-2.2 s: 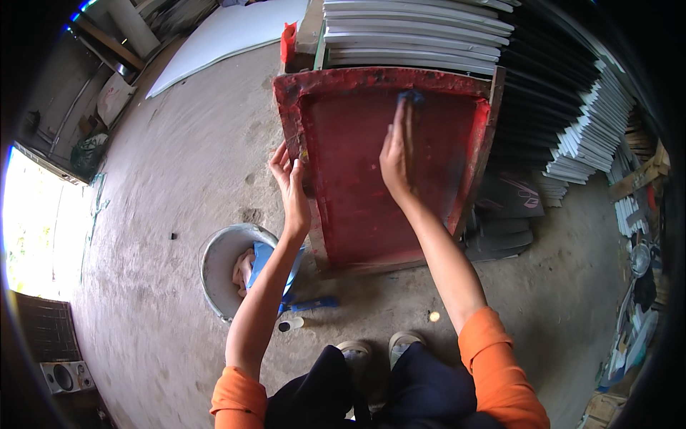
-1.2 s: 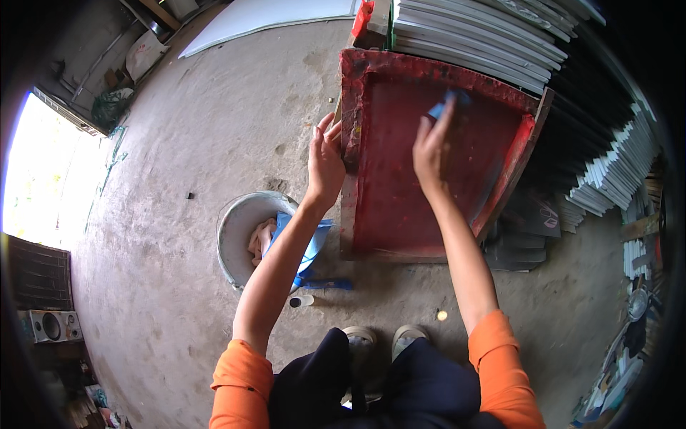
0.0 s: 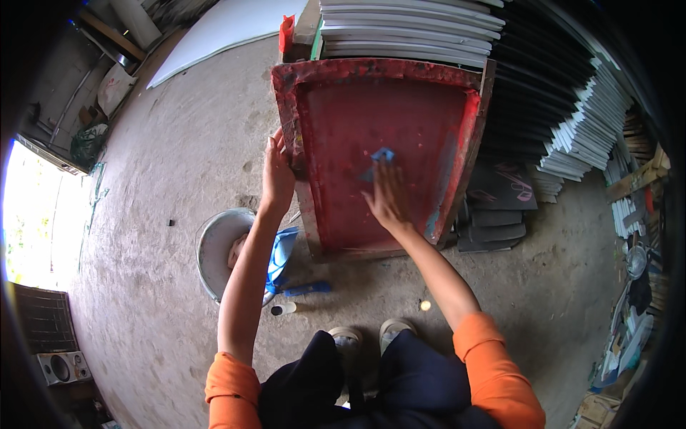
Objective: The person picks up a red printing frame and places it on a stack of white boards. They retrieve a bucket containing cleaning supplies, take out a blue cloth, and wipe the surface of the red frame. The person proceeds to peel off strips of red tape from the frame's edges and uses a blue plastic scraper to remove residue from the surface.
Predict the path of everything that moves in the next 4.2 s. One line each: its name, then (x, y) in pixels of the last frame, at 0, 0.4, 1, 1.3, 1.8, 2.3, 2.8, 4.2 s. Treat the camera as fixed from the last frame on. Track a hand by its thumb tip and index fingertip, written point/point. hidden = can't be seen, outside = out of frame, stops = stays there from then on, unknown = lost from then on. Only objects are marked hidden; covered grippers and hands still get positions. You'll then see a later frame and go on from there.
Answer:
small blue cloth: (381, 160) (372, 171) (361, 206) (353, 130) (371, 156) (387, 183) (415, 224) (365, 117)
left hand: (271, 137)/(289, 126) (277, 141)/(296, 130) (288, 155)/(299, 141) (289, 156)/(299, 143) (286, 157)/(296, 143) (282, 156)/(297, 145) stops
right hand: (370, 179)/(388, 151) (363, 199)/(374, 169) (366, 216)/(365, 193) (364, 153)/(356, 140) (352, 190)/(362, 166) (358, 211)/(377, 186) (395, 219)/(421, 219) (348, 149)/(369, 115)

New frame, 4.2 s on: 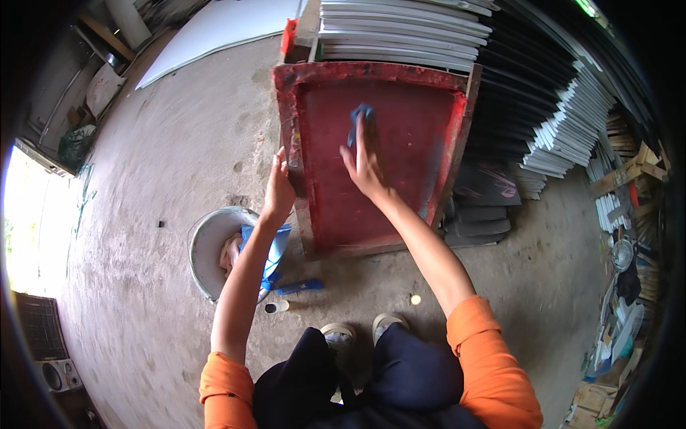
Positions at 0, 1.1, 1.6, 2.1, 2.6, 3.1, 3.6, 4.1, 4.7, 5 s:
red screen-printing frame: (375, 159) (375, 160) (375, 160) (375, 160) (371, 157) (384, 179) (387, 195) (388, 193) (395, 192) (396, 186)
small blue cloth: (360, 118) (339, 238) (341, 281) stops
left hand: (275, 158)/(289, 147) (330, 237)/(332, 220) (329, 277)/(325, 269) (283, 140)/(277, 129) (301, 88)/(279, 61) (298, 98)/(283, 87) (300, 116)/(295, 109) (305, 119)/(292, 111) (311, 117)/(303, 114) (308, 107)/(295, 110)
right hand: (343, 148)/(364, 116) (350, 231)/(346, 210) (363, 260)/(361, 254) (326, 101)/(334, 116) (311, 93)/(315, 93) (311, 122)/(322, 125) (322, 139)/(334, 140) (326, 164)/(340, 165) (321, 132)/(330, 141) (327, 126)/(335, 134)

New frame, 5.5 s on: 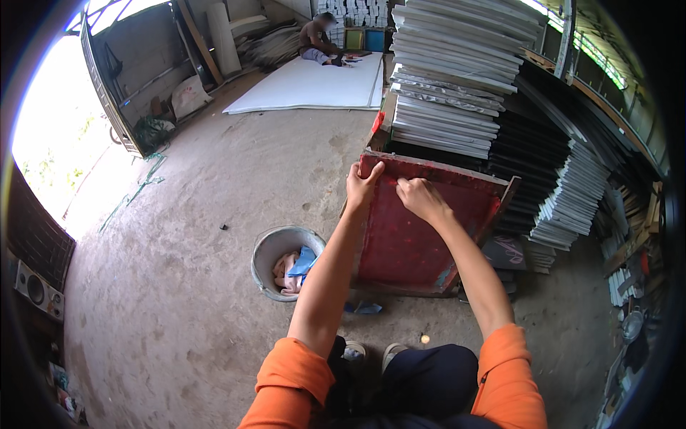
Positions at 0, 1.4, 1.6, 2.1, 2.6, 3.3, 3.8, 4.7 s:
long red tape strip: hidden (406, 215) (402, 214) (442, 235) (449, 248) (440, 233) (445, 244) (465, 259)
left hand: (381, 163)/(373, 166) (415, 171)/(407, 158) (418, 173)/(408, 159) (419, 169)/(407, 156) (419, 171)/(411, 156) (441, 186)/(437, 166) (458, 190)/(432, 169) (458, 188)/(432, 171)
right hand: (399, 187)/(405, 191) (423, 207)/(431, 207) (409, 185)/(422, 189) (450, 213)/(452, 224) (459, 239)/(459, 244) (461, 209)/(473, 211) (468, 201)/(468, 212) (484, 235)/(482, 240)

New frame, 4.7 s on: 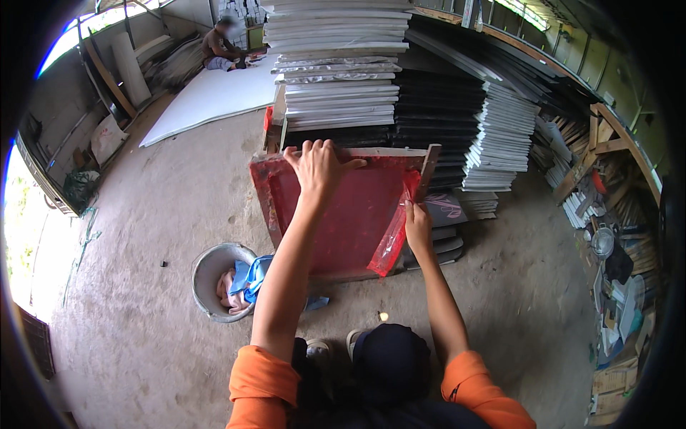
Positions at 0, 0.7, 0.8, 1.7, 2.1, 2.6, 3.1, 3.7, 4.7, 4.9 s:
red screen-printing frame: (343, 212) (337, 212) (335, 210) (331, 202) (327, 204) (327, 196) stops
long red tape strip: (393, 231) (376, 226) (375, 236) (376, 222) (370, 214) (291, 232) (270, 252) (254, 253) (208, 294) (197, 301)
grey bucket with rags: (229, 281) (229, 281) (229, 281) (229, 281) (229, 281) (229, 281) (229, 281) (230, 283) (200, 331) (199, 333)
left hand: (361, 163)/(330, 154) (357, 163)/(326, 151) (357, 162)/(327, 150) (332, 158)/(323, 129) (319, 170)/(310, 140) (285, 225)/(285, 223) (257, 248)/(253, 243) (225, 303)/(204, 299) (193, 342)/(179, 346) (182, 314)/(170, 305)
right hand: (406, 202)/(406, 206) (390, 206)/(393, 207) (383, 231)/(386, 228) (381, 212)/(389, 209) (373, 204)/(382, 203) (299, 238)/(309, 221) (290, 257)/(289, 248) (249, 249)/(257, 240) (208, 292)/(214, 285) (211, 293)/(211, 280)

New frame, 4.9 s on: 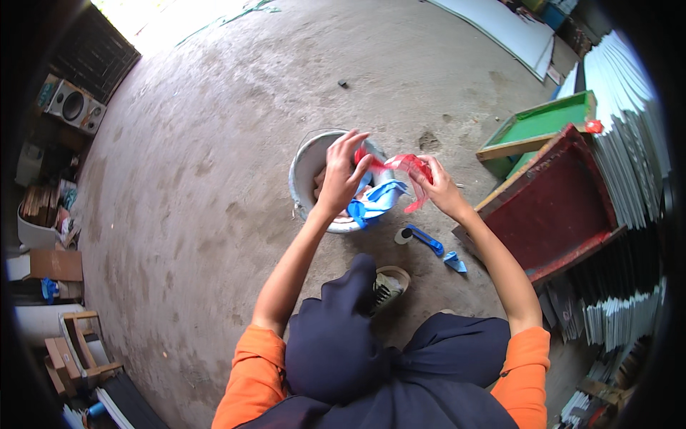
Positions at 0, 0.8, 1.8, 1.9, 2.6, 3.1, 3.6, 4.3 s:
long red tape strip: (403, 168) (468, 171) (436, 186) (431, 190) (430, 185) (428, 187) (446, 205) (446, 205)
left hand: (375, 163)/(368, 140) (458, 157)/(458, 151) (435, 185)/(436, 164) (434, 183)/(435, 172) (425, 172)/(423, 170) (428, 168)/(425, 162) (477, 181)/(473, 174) (548, 148)/(536, 131)
right hand: (416, 172)/(421, 159) (481, 208)/(493, 188) (450, 169)/(451, 163) (452, 168)/(453, 163) (435, 188)/(436, 182) (441, 189)/(442, 180) (521, 239)/(522, 236) (570, 247)/(578, 257)

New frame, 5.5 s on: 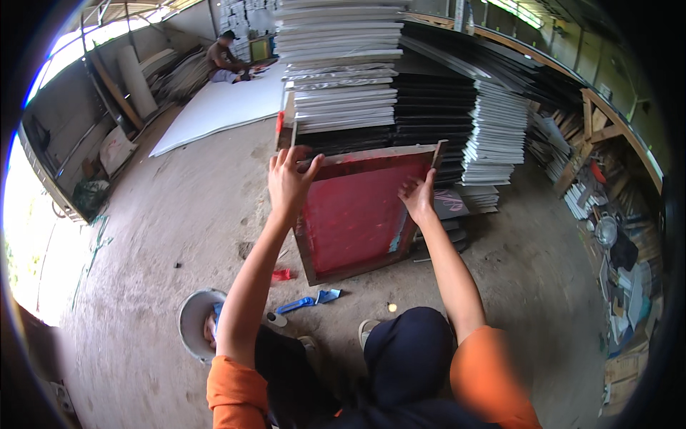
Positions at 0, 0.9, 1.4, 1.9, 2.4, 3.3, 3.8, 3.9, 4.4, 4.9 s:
red screen-printing frame: (361, 214) (354, 199) (354, 203) (350, 200) (345, 203) (348, 204) (347, 204) (348, 202) (347, 204) (352, 207)
short red tape strip: hidden (411, 171) (418, 170) (395, 199) (391, 202) (371, 253) (391, 226) (392, 227) (359, 258) (348, 252)
left hand: (318, 161)/(302, 150) (342, 165)/(311, 160) (345, 166)/(312, 160) (343, 163)/(312, 157) (343, 161)/(310, 156) (344, 161)/(311, 157) stops
right hand: (433, 168)/(407, 177) (411, 159)/(407, 157) (405, 173)/(401, 181) (392, 206)/(397, 211) (412, 195)/(412, 206) (380, 242)/(400, 236) (400, 227)/(397, 219) (397, 230)/(394, 223) (369, 261)/(367, 254) (356, 257)/(355, 252)

